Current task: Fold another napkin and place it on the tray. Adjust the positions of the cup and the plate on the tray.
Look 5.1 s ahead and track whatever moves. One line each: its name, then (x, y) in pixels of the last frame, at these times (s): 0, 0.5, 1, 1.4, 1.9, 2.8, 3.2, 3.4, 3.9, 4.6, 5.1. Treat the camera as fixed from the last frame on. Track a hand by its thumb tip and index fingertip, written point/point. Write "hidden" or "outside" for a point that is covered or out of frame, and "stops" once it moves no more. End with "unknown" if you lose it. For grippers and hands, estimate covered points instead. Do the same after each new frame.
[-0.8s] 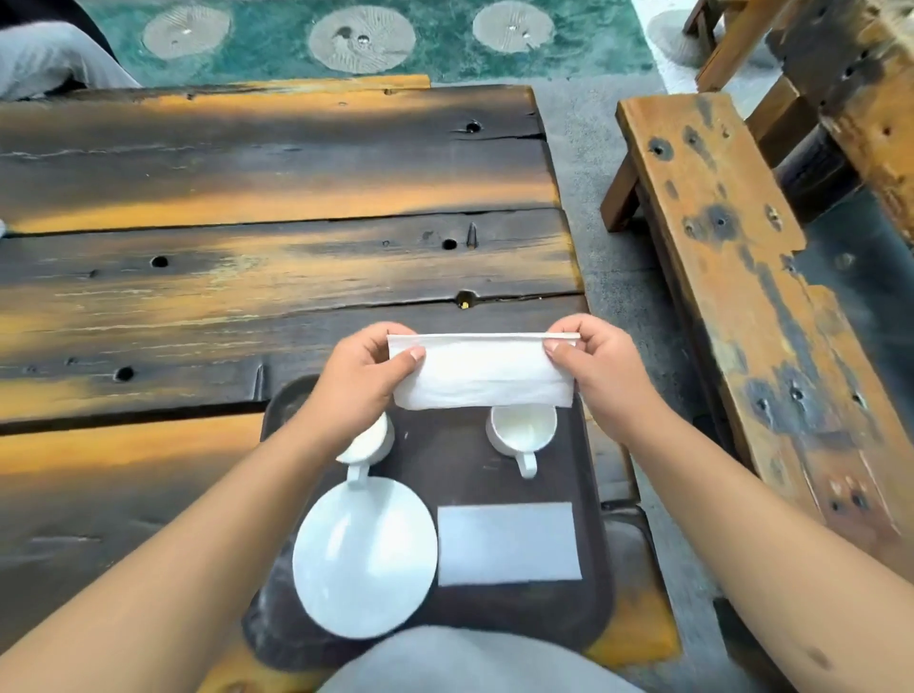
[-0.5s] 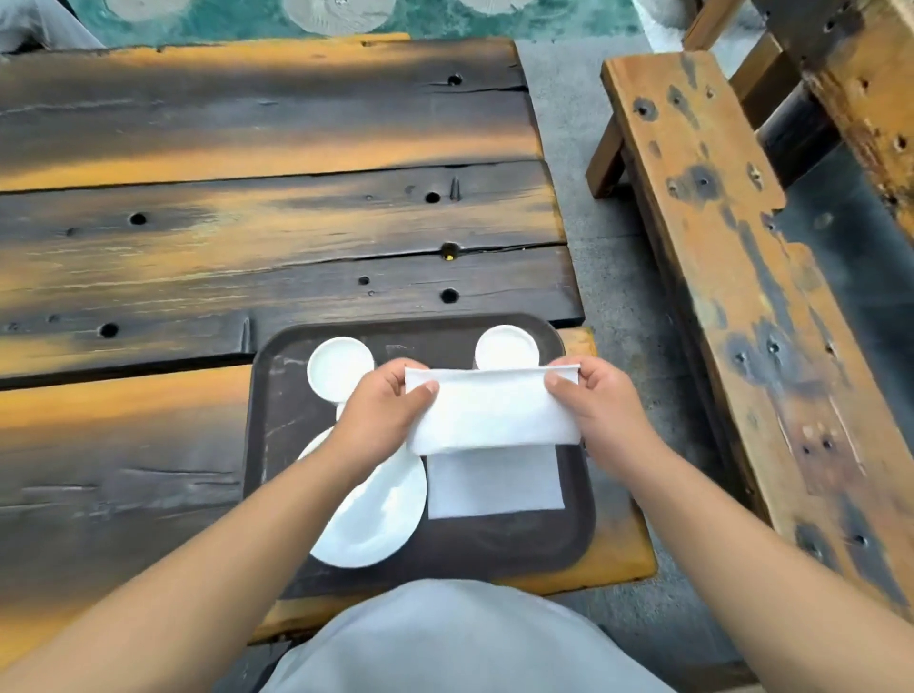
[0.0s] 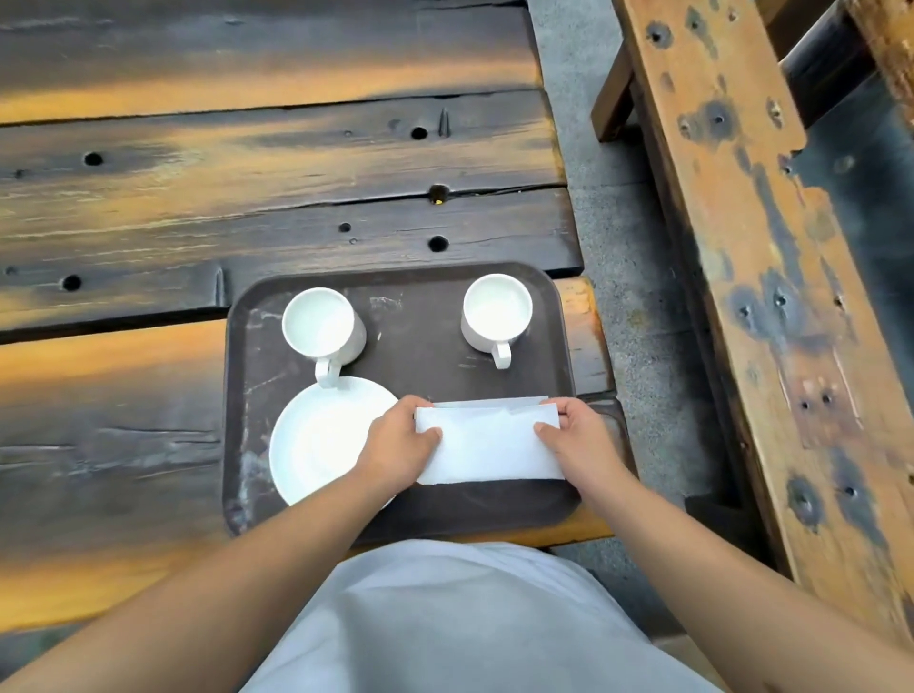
folded white napkin: (488, 443) (485, 436) (486, 433) (487, 435) (486, 434) (485, 434) (485, 434) (484, 436) (469, 444) stops
left hand: (432, 427)/(432, 410) (429, 437)/(436, 413) (441, 454)/(430, 415) (443, 461)/(428, 432) (442, 477)/(450, 433) (442, 480)/(451, 437) (441, 472)/(452, 433) (442, 480)/(446, 429) (430, 494)/(445, 448) (307, 480)/(303, 428) (271, 456)/(282, 429)
right hand: (541, 427)/(538, 414) (544, 425)/(541, 417) (539, 432)/(536, 408) (533, 439)/(534, 410) (531, 453)/(540, 421) (529, 470)/(526, 436) (533, 469)/(530, 435) (519, 472)/(518, 428) (497, 486)/(487, 441) (420, 470)/(426, 427) (414, 438)/(419, 442)

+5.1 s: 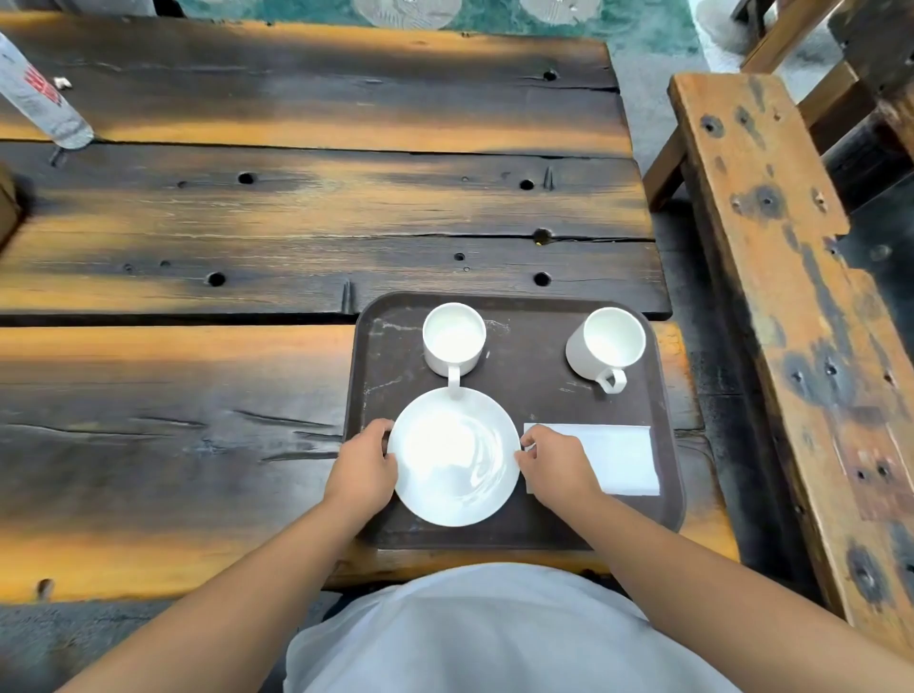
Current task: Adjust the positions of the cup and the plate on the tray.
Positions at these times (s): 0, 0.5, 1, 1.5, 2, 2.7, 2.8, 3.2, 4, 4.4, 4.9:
round white plate: (454, 456) (460, 458) (469, 460) (473, 448) stops
white cup with handle: (454, 337) (454, 337) (454, 337) (454, 337) (454, 336) (472, 343) stops
left hand: (389, 452)/(397, 429) (386, 457)/(408, 437) (407, 453)/(414, 431) (427, 360)/(403, 320) (444, 362)/(435, 308) (464, 371)/(452, 319) (464, 372)/(452, 319) (466, 374)/(452, 322) (580, 360)/(560, 313) (616, 361)/(594, 311) (601, 368)/(587, 321)
right hand: (523, 449)/(526, 454) (529, 455)/(531, 461) (535, 454)/(541, 462) (480, 377)/(490, 344) (465, 360)/(469, 309) (484, 368)/(489, 314) (484, 368)/(489, 313) (485, 372)/(488, 319) (599, 355)/(604, 313) (626, 366)/(639, 310) (614, 373)/(619, 320)

